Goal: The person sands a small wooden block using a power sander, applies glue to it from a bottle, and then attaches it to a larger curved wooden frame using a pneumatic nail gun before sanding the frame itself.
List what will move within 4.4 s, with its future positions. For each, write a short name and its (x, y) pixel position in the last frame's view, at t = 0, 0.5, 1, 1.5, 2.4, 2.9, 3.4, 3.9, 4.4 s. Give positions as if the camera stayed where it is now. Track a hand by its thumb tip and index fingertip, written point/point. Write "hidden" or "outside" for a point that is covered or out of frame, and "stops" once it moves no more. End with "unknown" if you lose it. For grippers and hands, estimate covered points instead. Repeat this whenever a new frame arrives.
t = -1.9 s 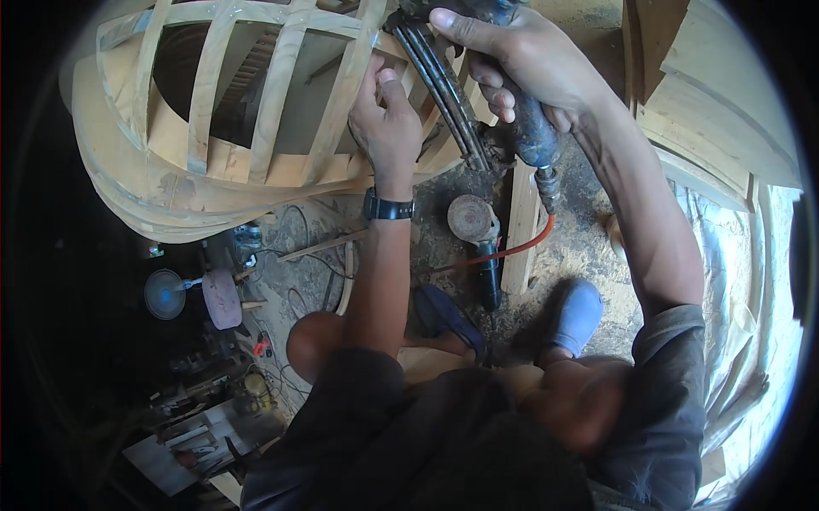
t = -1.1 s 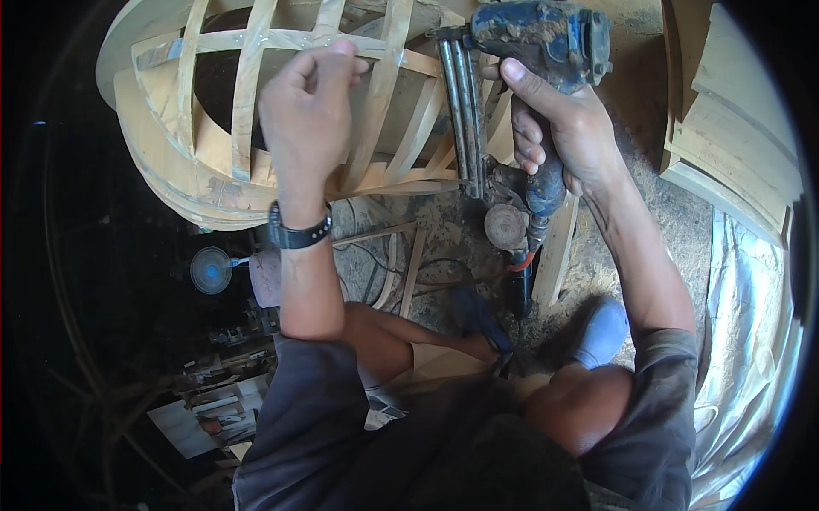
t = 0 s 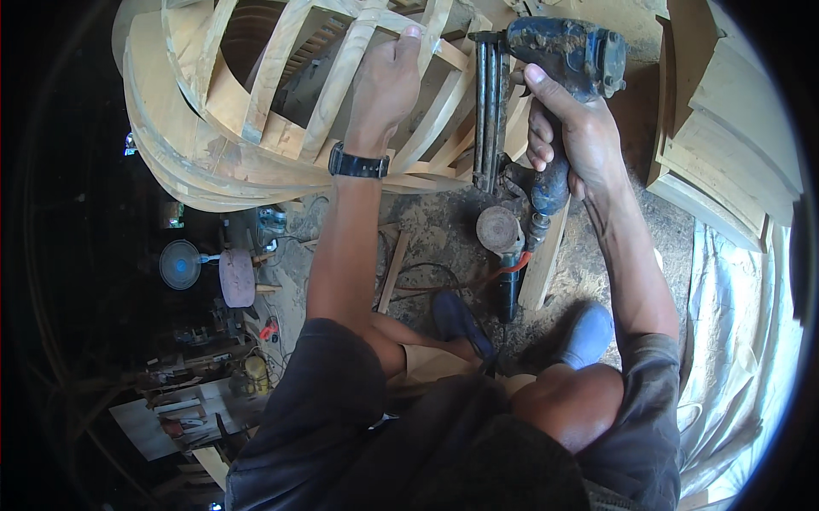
pneumatic nail gun: (544, 92) (529, 74) (525, 71) (509, 58) (490, 64) (509, 69) (542, 55) (535, 60) (502, 65)
red air hose: (499, 272) (504, 279) (507, 281) (501, 293) (489, 306) (485, 307) (561, 261) (567, 238) (499, 280)
left hand: (413, 29)/(411, 73) (421, 27)/(417, 67) (424, 24)/(417, 71) (449, 60)/(449, 51) (443, 35)/(454, 31) (424, 49)/(437, 43) (391, 68)/(411, 61) (397, 68)/(419, 61) (418, 56)/(422, 49)
right hand: (529, 69)/(515, 89) (505, 38)/(518, 76) (500, 34)/(521, 68) (467, 10)/(506, 62) (442, 8)/(504, 65) (458, 11)/(527, 77) (493, 18)/(522, 69) (489, 22)/(523, 75) (464, 22)/(510, 74)

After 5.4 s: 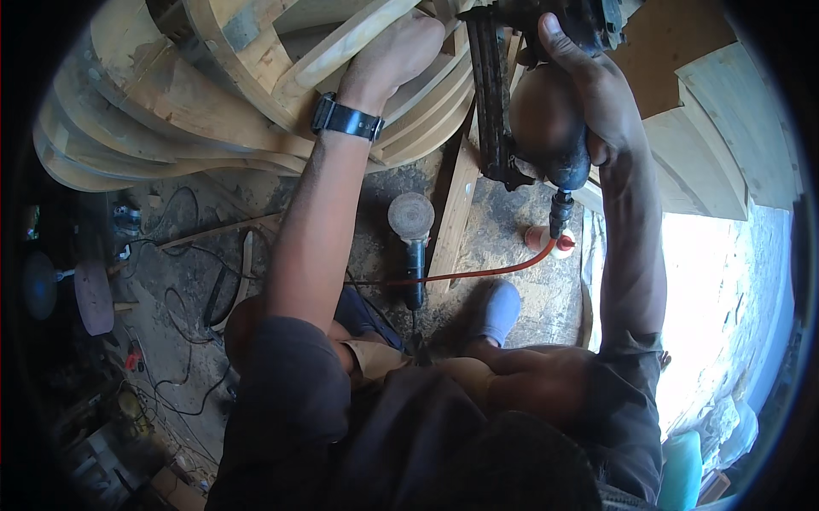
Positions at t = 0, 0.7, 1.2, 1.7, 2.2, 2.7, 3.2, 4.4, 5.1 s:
pneumatic nail gun: (537, 70) (533, 75) (547, 83) (557, 133) (506, 161) (287, 241) (282, 194) (300, 196) (300, 196)
red air hose: (473, 273) (467, 280) (468, 282) (465, 315) (442, 323) (364, 276) (369, 292) (327, 275) (283, 231)
left hand: (445, 11)/outside (448, 12)/outside (420, 17)/outside (447, 108)/(438, 56) (356, 265)/(370, 248) (325, 273)/(326, 268) (315, 235)/(337, 225) (324, 225)/(342, 226) (271, 240)/(279, 225)
right hand: (542, 20)/(553, 84) (525, 24)/(546, 102) (542, 34)/(555, 104) (552, 90)/(553, 139) (508, 136)/(524, 188) (314, 258)/(303, 222) (291, 218)/(299, 195) (396, 265)/(425, 245) (397, 257)/(422, 234)

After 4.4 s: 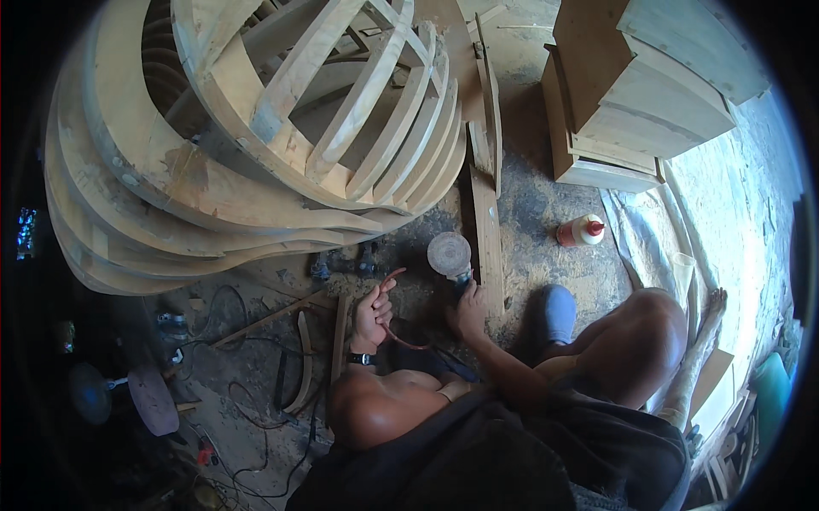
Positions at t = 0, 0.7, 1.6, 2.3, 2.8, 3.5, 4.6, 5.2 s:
angle grinder with sanding disc: (458, 276) (449, 273) (495, 156) (500, 178) (473, 160) (481, 163) (471, 162) (474, 163)
red air hose: (390, 332) (341, 302) (465, 314) stops
left hand: (377, 286)/(393, 283) (331, 311)/(335, 296) (491, 279)/(492, 232) (499, 265)/(470, 236) (326, 168)/(272, 141) (295, 157)/(225, 141) (291, 159)/(235, 144) (294, 159)/(234, 144)
right hand: (452, 305)/(473, 279) (451, 297)/(468, 269) (505, 178)/(515, 161) (520, 152)/(506, 151) (485, 127)/(487, 122) stops

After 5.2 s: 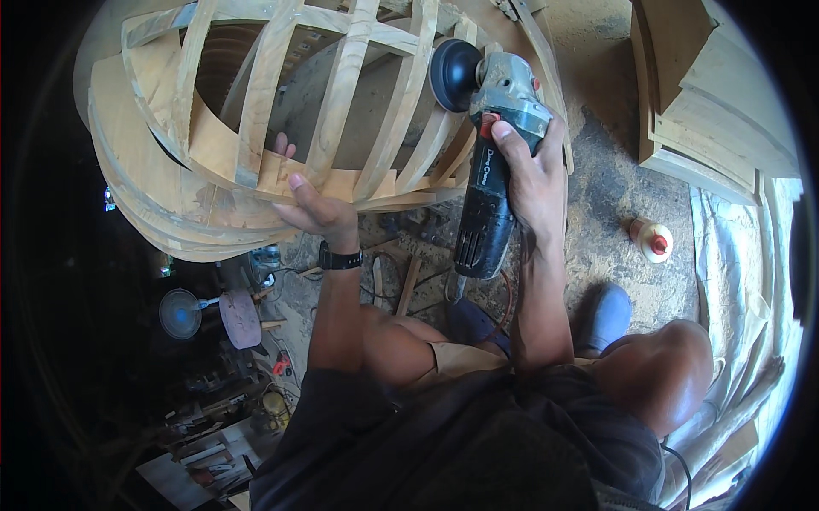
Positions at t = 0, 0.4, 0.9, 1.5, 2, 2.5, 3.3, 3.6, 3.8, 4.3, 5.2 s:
angle grinder with sanding disc: (494, 156) (493, 157) (487, 158) (500, 165) (513, 160) (497, 163) (500, 158) (498, 159) (488, 154) (494, 158) (506, 167)
left hand: (298, 171)/(257, 156) (296, 170)/(257, 156) (292, 173)/(258, 157) (293, 175)/(270, 150) (290, 174)/(270, 147) (291, 175)/(271, 150) (290, 173)/(269, 149) (290, 176)/(274, 149) (290, 174)/(276, 147) (291, 175)/(261, 150) (285, 177)/(270, 143)
right hand: (496, 124)/(522, 105) (495, 125)/(521, 109) (493, 127)/(520, 110) (509, 131)/(528, 120) (515, 131)/(537, 121) (499, 129)/(524, 115) (501, 122)/(528, 109) (496, 126)/(523, 108) (486, 126)/(519, 106) (491, 130)/(522, 108) (511, 137)/(533, 124)

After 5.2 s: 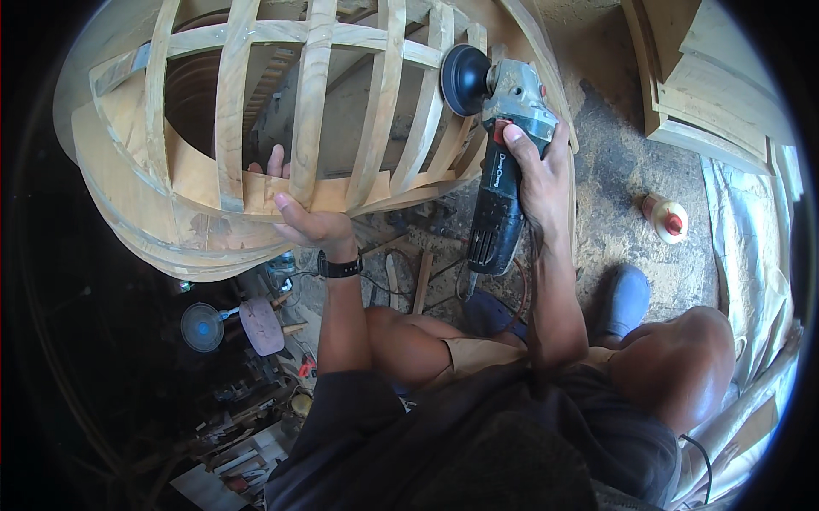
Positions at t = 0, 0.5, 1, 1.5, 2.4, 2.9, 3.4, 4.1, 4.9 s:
angle grinder with sanding disc: (504, 157) (492, 148) (487, 150) (490, 147) (484, 156) (483, 154) (494, 160) (510, 153) (495, 151)
right hand: (505, 125)/(529, 108) (486, 116)/(517, 95) (482, 117)/(515, 95) (484, 113)/(514, 92) (483, 125)/(513, 100) (481, 123)/(509, 98) (497, 129)/(524, 112) (513, 115)/(533, 107) (491, 118)/(516, 103)

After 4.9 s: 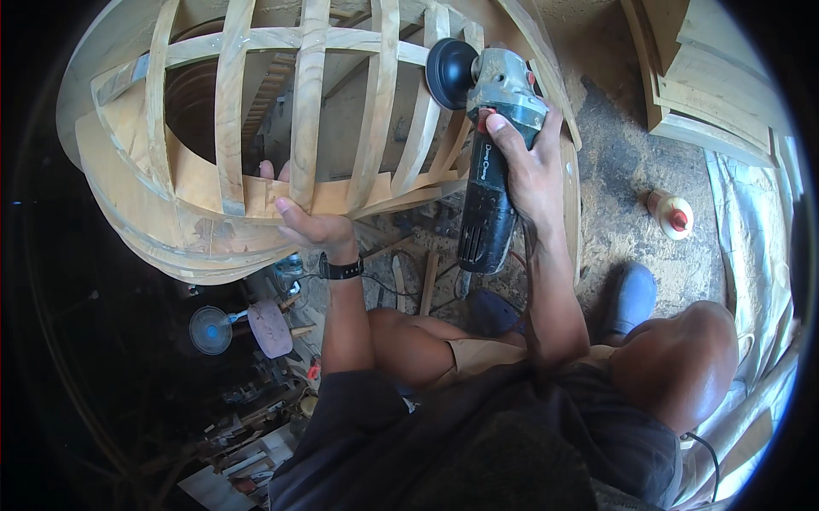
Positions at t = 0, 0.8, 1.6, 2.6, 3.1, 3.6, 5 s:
angle grinder with sanding disc: (494, 149) (486, 141) (483, 143) (464, 164) (467, 156) (446, 176) (475, 157)
left hand: (276, 197)/(266, 166) (271, 203)/(268, 162) (273, 203)/(268, 164) (278, 198)/(267, 164) (284, 190)/(270, 155) (290, 186)/(276, 149) (276, 185)/(260, 152)
right hand: (487, 117)/(513, 101) (475, 110)/(507, 85) (467, 118)/(505, 87) (446, 153)/(490, 104) (451, 138)/(499, 93) (425, 165)/(489, 101) (466, 127)/(504, 93)

